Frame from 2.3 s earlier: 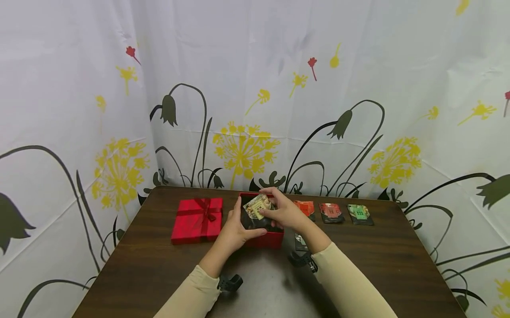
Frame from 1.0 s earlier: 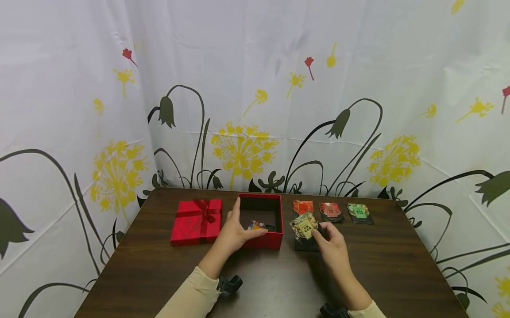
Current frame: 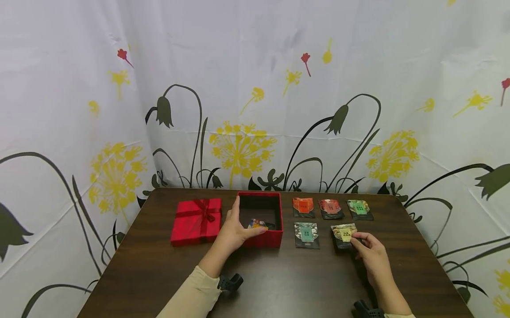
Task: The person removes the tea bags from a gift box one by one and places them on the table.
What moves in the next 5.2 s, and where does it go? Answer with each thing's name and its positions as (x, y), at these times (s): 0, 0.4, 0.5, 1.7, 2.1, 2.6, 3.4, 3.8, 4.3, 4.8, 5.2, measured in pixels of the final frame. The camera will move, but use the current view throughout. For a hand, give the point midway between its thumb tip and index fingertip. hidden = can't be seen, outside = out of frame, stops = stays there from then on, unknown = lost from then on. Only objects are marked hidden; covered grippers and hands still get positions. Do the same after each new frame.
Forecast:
pale yellow tea bag: (345, 236) (341, 241) (341, 241) (341, 239) (340, 239) (338, 238) stops
right hand: (339, 235) (333, 239) (333, 240) (329, 241) (329, 241) (330, 239) (329, 239) (330, 236) (312, 225) (288, 210) (279, 202)

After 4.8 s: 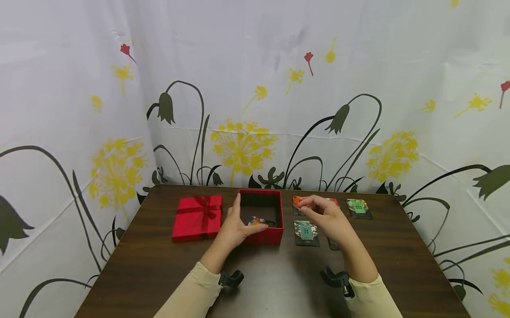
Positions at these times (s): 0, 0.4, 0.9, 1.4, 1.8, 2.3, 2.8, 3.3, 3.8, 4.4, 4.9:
right hand: (289, 208) (280, 200) (264, 198) (256, 206) (250, 209) (248, 213) (249, 218) (247, 220) (245, 221) (247, 223) (242, 215)

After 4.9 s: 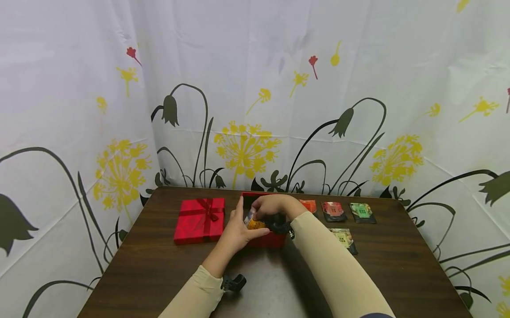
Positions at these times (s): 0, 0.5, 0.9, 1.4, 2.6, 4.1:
orange and purple tea bag: (256, 221) (255, 213) (256, 209) (256, 200) (291, 234) (372, 243)
right hand: (244, 218) (240, 202) (244, 201) (248, 193) (286, 229) (365, 246)

